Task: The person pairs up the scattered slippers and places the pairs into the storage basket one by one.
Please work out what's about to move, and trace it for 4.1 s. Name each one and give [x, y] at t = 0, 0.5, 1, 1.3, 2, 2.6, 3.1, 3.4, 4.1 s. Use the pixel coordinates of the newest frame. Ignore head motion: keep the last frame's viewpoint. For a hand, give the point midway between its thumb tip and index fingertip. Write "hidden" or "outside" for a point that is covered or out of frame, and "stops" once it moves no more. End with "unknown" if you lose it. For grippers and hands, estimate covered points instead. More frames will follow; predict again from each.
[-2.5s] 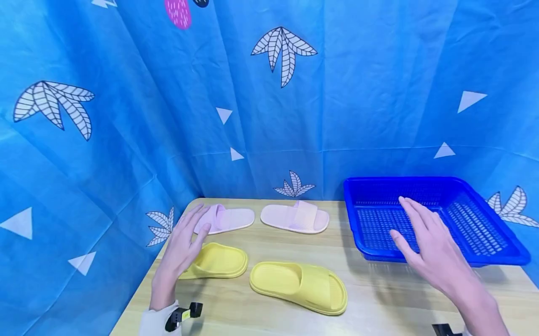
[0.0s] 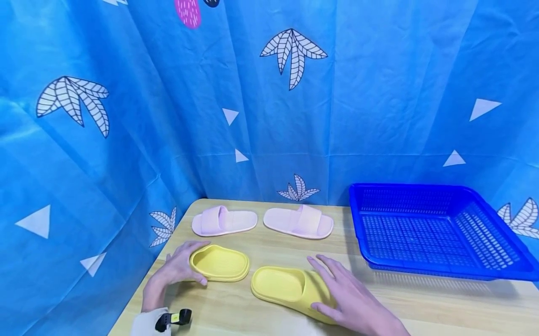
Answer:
yellow slipper: [206, 263] [206, 263] [206, 264] [206, 264] [206, 261] [211, 246] [217, 238] [225, 230] [246, 220]
yellow slipper: [301, 292] [301, 292] [301, 292] [301, 292] [304, 286] [315, 265] [332, 252] [343, 246] [372, 235]
left hand: [204, 264] [203, 264] [202, 265] [202, 265] [203, 262] [207, 247] [212, 239] [220, 231] [240, 221]
right hand: [308, 284] [305, 295] [306, 296] [306, 297] [310, 291] [327, 275] [345, 263] [356, 258] [385, 248]

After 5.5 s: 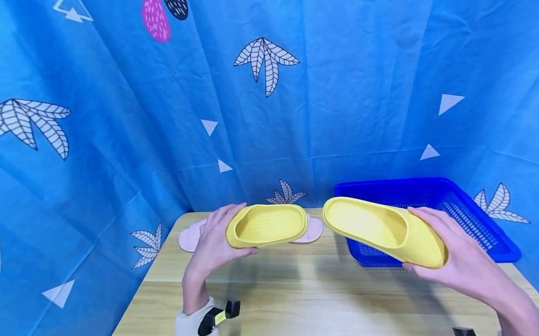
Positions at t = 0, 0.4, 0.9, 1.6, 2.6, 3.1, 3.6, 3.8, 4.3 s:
yellow slipper: [257, 227] [264, 229] [271, 230] [275, 231] [282, 233] [283, 235] [284, 237] stops
yellow slipper: [387, 231] [382, 234] [376, 237] [365, 242] [355, 245] [354, 247] [351, 248] [348, 249] [343, 249]
left hand: [249, 228] [256, 230] [263, 231] [270, 232] [280, 235] [282, 237] [286, 238] stops
right hand: [404, 241] [401, 244] [394, 246] [385, 250] [375, 253] [376, 255] [372, 255] [371, 257] [366, 258]

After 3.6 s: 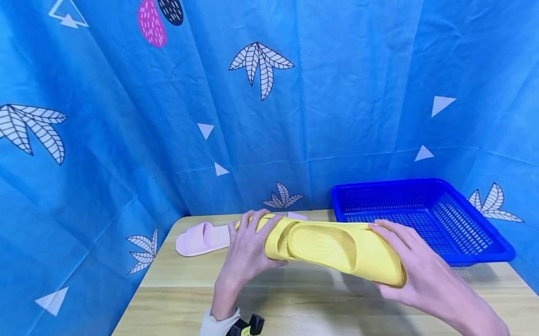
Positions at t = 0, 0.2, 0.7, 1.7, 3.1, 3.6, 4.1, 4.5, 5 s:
yellow slipper: [280, 239] [281, 240] [281, 242] [284, 245] [292, 248] [289, 248] [291, 249] stops
yellow slipper: [347, 249] [344, 250] [340, 251] [337, 252] [331, 252] [328, 252] stops
left hand: [283, 240] [285, 241] [286, 242] [291, 244] [302, 249] stops
right hand: [368, 256] [368, 258] [362, 259] [359, 260] [350, 260] [347, 259] [342, 260] [340, 259] [342, 255]

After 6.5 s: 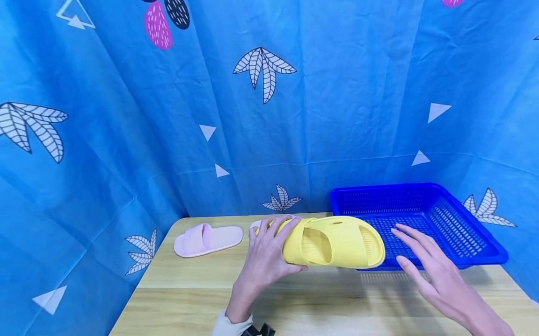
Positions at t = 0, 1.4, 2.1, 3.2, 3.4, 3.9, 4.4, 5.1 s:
yellow slipper: [296, 244] [296, 243] [295, 243] [308, 242] [314, 241] [328, 239] [344, 234] [363, 223]
yellow slipper: [332, 242] [332, 243] [328, 241] [345, 235] [351, 233] [365, 225] [381, 221] [395, 211]
left hand: [302, 245] [304, 244] [300, 243] [314, 239] [319, 238] [328, 232] [343, 226] [361, 216]
right hand: [393, 245] [430, 256] [432, 261] stops

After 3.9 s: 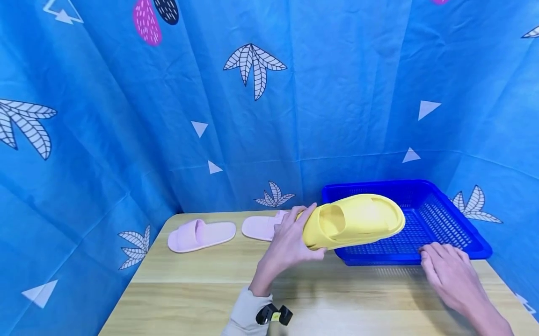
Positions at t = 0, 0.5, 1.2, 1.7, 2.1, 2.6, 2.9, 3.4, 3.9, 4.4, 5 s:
yellow slipper: [318, 235] [331, 232] [352, 218] [367, 219] [374, 222] [378, 229] [380, 232] [381, 235] [379, 238] [366, 244] [366, 244]
yellow slipper: [354, 221] [367, 218] [383, 206] [393, 211] [398, 216] [399, 224] [401, 229] [404, 232] [403, 235] [396, 240] [396, 240]
left hand: [318, 228] [333, 223] [351, 213] [364, 215] [371, 217] [378, 225] [379, 233] [380, 240] [379, 242] [373, 232] [353, 230]
right hand: [420, 256] [420, 255] [420, 256] [420, 255] [419, 256] [419, 256] [420, 256] [420, 256] [419, 256] [420, 255] [411, 247]

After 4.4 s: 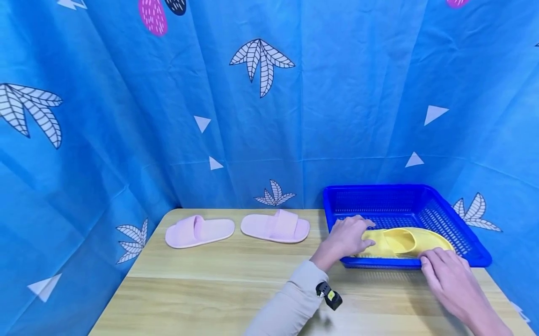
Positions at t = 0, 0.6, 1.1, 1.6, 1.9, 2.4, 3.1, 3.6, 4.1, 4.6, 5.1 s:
left hand: [374, 235] [355, 232] [339, 233] [324, 238] [309, 236] [288, 232] [261, 227] [241, 224] [225, 223] [207, 223] [198, 224]
right hand: [420, 260] [413, 251] [400, 243] [388, 236] [377, 233] [361, 230] [334, 227] [319, 226] [306, 226] [294, 225] [284, 224]

